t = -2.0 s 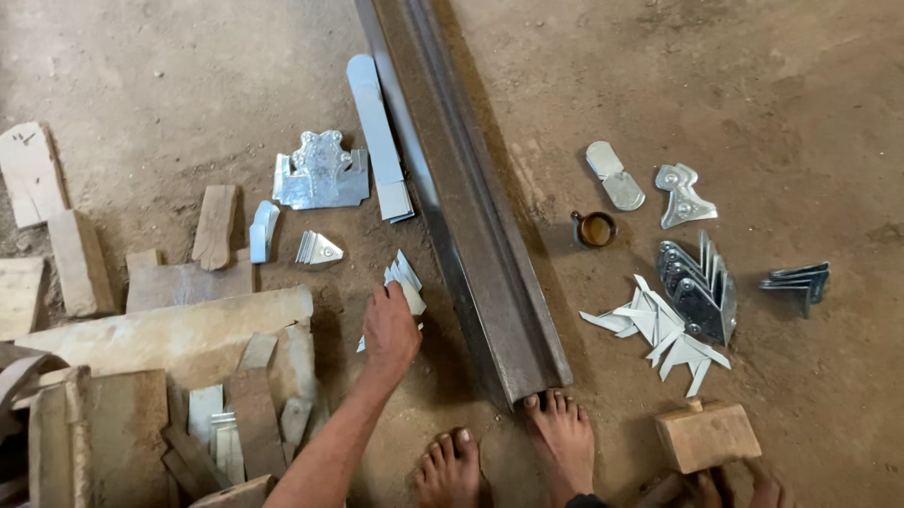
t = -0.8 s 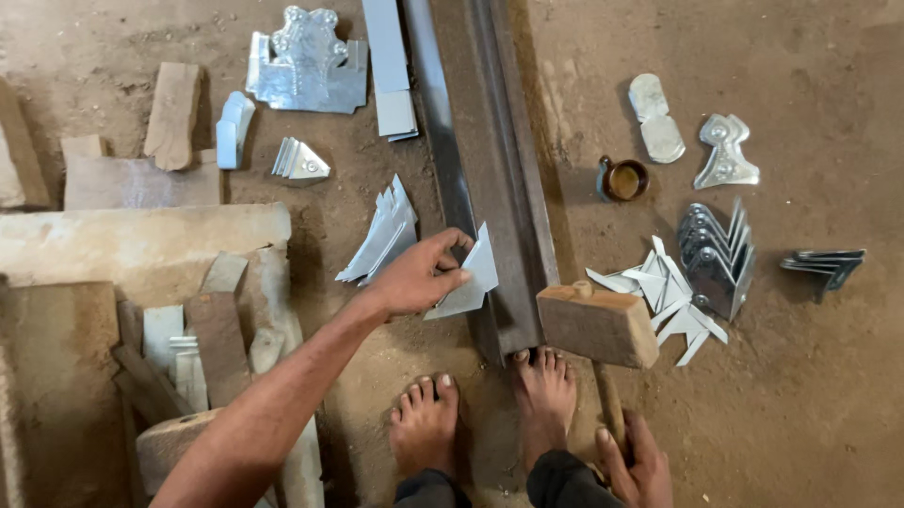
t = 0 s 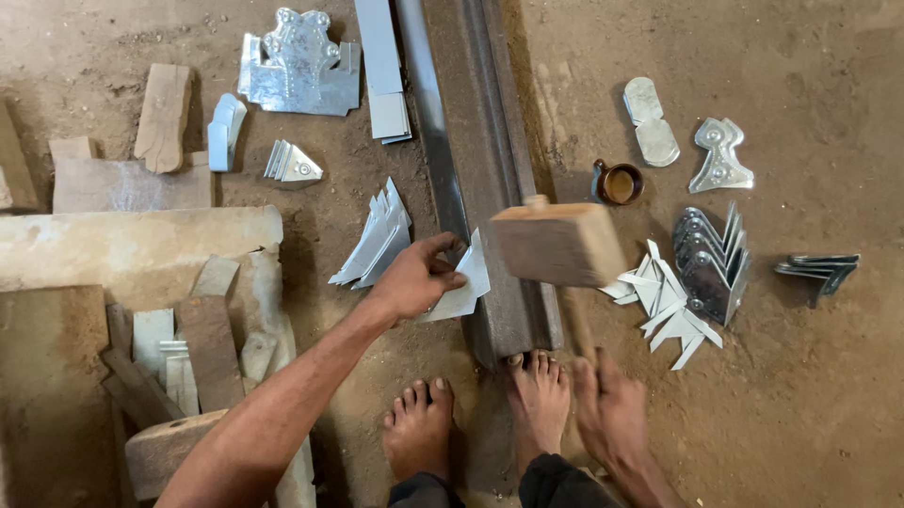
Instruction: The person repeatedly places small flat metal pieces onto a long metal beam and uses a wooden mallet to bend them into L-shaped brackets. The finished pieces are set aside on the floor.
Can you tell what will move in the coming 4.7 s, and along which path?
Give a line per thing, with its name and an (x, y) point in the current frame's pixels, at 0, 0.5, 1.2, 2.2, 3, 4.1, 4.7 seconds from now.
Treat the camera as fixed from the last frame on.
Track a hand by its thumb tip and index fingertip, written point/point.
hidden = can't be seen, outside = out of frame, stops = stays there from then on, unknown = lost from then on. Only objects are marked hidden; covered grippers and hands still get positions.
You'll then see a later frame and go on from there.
wooden mallet: (557, 244) (565, 250) (661, 245) (644, 305) (598, 241) (615, 322) (621, 307)
small angular sheet metal piece: (465, 282) (466, 282) (475, 269) (488, 263) (525, 247) (521, 368) (454, 248)
left hand: (464, 279)/(459, 239) (468, 279)/(467, 252) (470, 274)/(463, 258) (499, 305)/(479, 290) (524, 236)/(515, 221) (515, 372)/(518, 361) (440, 243)/(445, 244)
right hand: (580, 363)/(586, 364) (583, 367)/(582, 376) (588, 363)/(574, 387) (618, 396)/(606, 397) (613, 369)/(617, 352) (553, 381)/(553, 367) (615, 404)/(614, 402)

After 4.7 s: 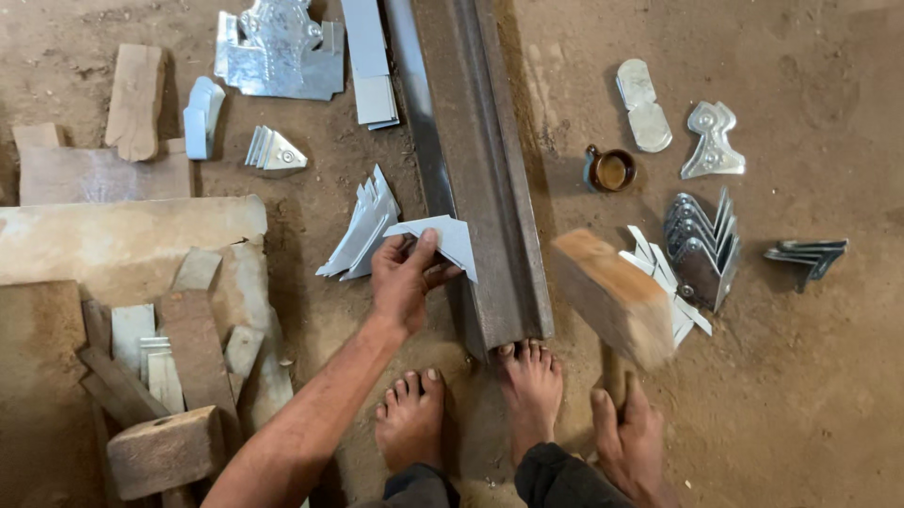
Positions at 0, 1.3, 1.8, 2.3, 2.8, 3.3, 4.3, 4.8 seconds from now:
wooden mallet: (612, 298) (552, 252) (650, 222) (795, 288) (593, 240) (762, 248) (598, 256) (647, 253)
small angular sheet metal piece: (444, 240) (448, 238) (449, 228) (449, 213) (461, 245) (461, 247) (529, 266) (540, 257)
left hand: (430, 235)/(435, 235) (435, 233)/(436, 236) (437, 227)/(429, 223) (439, 225)/(414, 215) (462, 250)/(443, 214) (458, 251)/(439, 223) (504, 261)/(522, 237) (510, 291)/(523, 276)
right hand: (605, 393)/(604, 391) (588, 338)/(572, 364) (584, 350)/(572, 358) (522, 372)/(523, 342) (599, 368)/(584, 390) (612, 346)/(577, 359) (602, 353)/(590, 347) (622, 352)/(612, 342)

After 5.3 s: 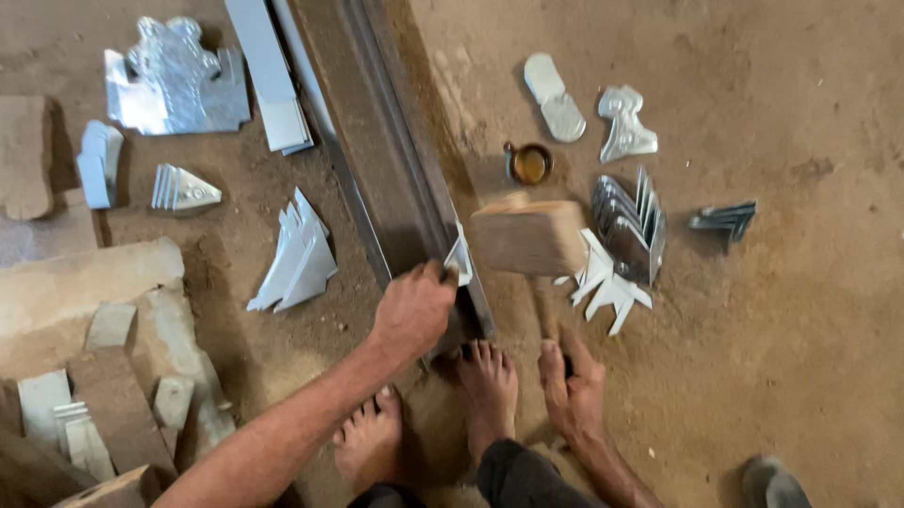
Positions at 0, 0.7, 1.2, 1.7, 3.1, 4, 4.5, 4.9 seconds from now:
wooden mallet: (528, 237) (505, 249) (618, 282) (462, 277) (473, 260) (723, 215) (484, 229) (556, 241)
small angular sheet metal piece: (459, 260) (457, 256) (526, 266) stops
small angular sheet metal piece: hidden hidden hidden (285, 246) (380, 286) (389, 265) (385, 268) (452, 229)
left hand: (438, 296)/(445, 274) (438, 302)/(447, 278) (461, 302)/(471, 281) (306, 282)/(298, 263) (370, 291)/(371, 253) (381, 278)/(370, 266) (386, 280)/(374, 282) (431, 228)/(422, 219)
right hand: (548, 345)/(547, 325) (549, 348)/(552, 329) (590, 376)/(580, 380) (510, 378)/(508, 370) (506, 346)/(507, 349) (471, 365)/(471, 334) (498, 340)/(496, 361) (571, 363)/(572, 340)

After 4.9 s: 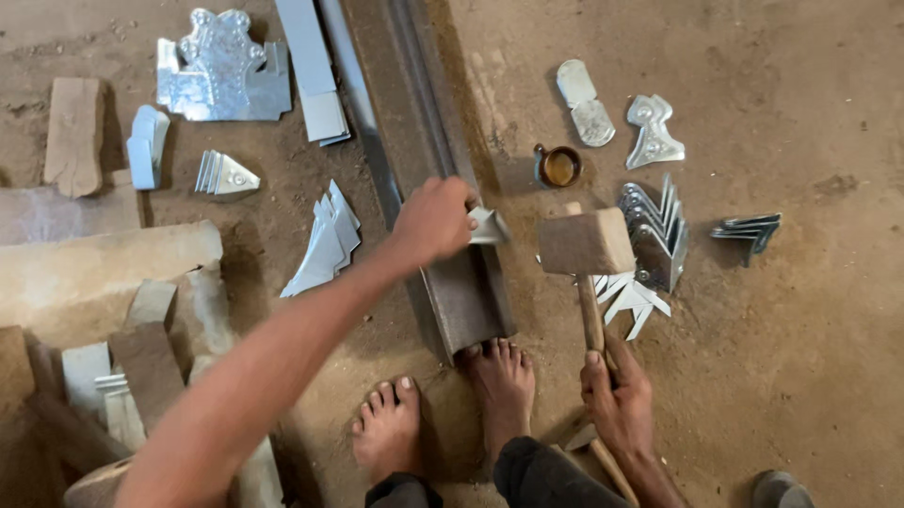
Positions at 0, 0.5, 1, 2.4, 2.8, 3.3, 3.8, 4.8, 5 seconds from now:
wooden mallet: (585, 243) (605, 221) (548, 227) (550, 285) (519, 259) (572, 255) (616, 184) (668, 193) (484, 234)
small angular sheet metal piece: (486, 226) (472, 235) (472, 235) (408, 244) (407, 243) (411, 241) stops
left hand: (466, 224)/(458, 215) (469, 222)/(458, 208) (465, 220)/(460, 209) (392, 243)/(393, 240) (390, 241)/(390, 241) (394, 241)/(394, 241) (396, 239)/(396, 236) (418, 241)/(393, 221) (418, 242)/(395, 222)
right hand: (595, 361)/(596, 339) (578, 333)/(581, 311) (561, 347)/(567, 322) (555, 377)/(561, 383) (530, 351)/(538, 351) (546, 343)/(535, 359) (561, 316)/(550, 348) (588, 321)/(554, 342) (548, 328)/(530, 353)

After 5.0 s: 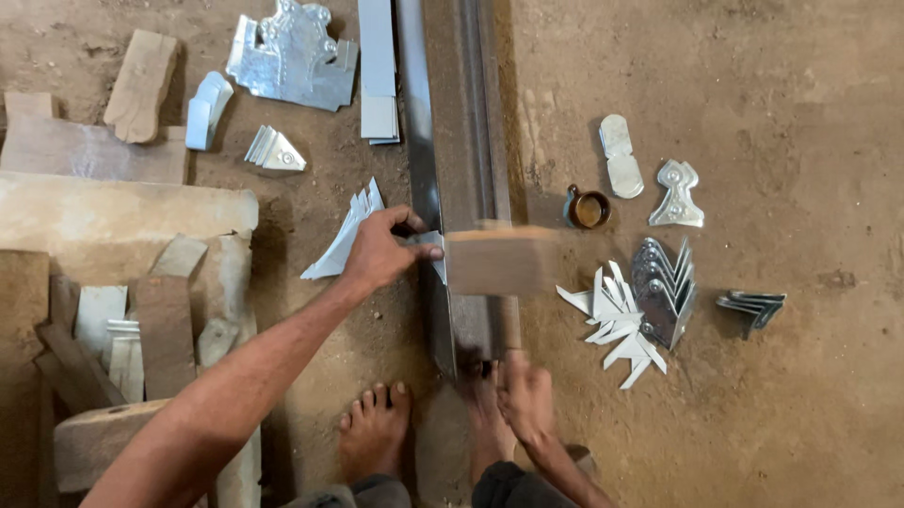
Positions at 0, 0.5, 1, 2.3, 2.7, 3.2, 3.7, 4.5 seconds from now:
wooden mallet: (500, 261) (576, 259) (573, 261) (612, 296) (504, 311) (530, 301) (532, 255) (736, 391)
small angular sheet metal piece: (435, 253) (434, 254) (511, 268) (514, 277) (570, 308) stops
left hand: (440, 255)/(421, 233) (437, 253)/(419, 232) (486, 294)/(500, 271) (490, 318)/(501, 307) (353, 259)/(345, 225) (406, 282)/(409, 251) (429, 283)/(428, 264) (429, 287)/(431, 272)
right hand: (546, 362)/(523, 383) (562, 354)/(527, 379) (572, 370)/(566, 362) (593, 392)/(592, 382) (523, 405)/(527, 391) (540, 412)/(547, 390) (547, 389)/(539, 389) (597, 415)/(571, 406)

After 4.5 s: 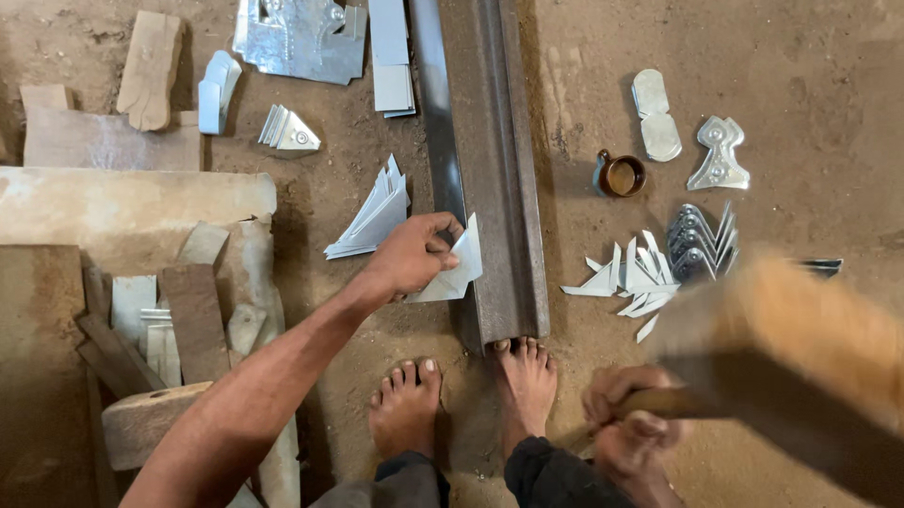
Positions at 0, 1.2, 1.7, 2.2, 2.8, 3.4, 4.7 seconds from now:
wooden mallet: (791, 367) (550, 237) (764, 312) (602, 261) (583, 221) (586, 233) (588, 295)
small angular sheet metal piece: (456, 265) (465, 259) (467, 254) (474, 260) (516, 229) (521, 227) (456, 229)
left hand: (453, 265)/(455, 248) (456, 262)/(449, 245) (464, 261)/(451, 254) (484, 291)/(465, 281) (516, 217)/(525, 175) (517, 214)/(524, 178) (438, 223)/(434, 224)
right hand: (634, 392)/(606, 382) (558, 348)/(551, 375) (618, 364)/(578, 370) (583, 368)/(567, 385) (604, 348)/(607, 325) (597, 362)/(607, 337) (606, 391)/(616, 396)

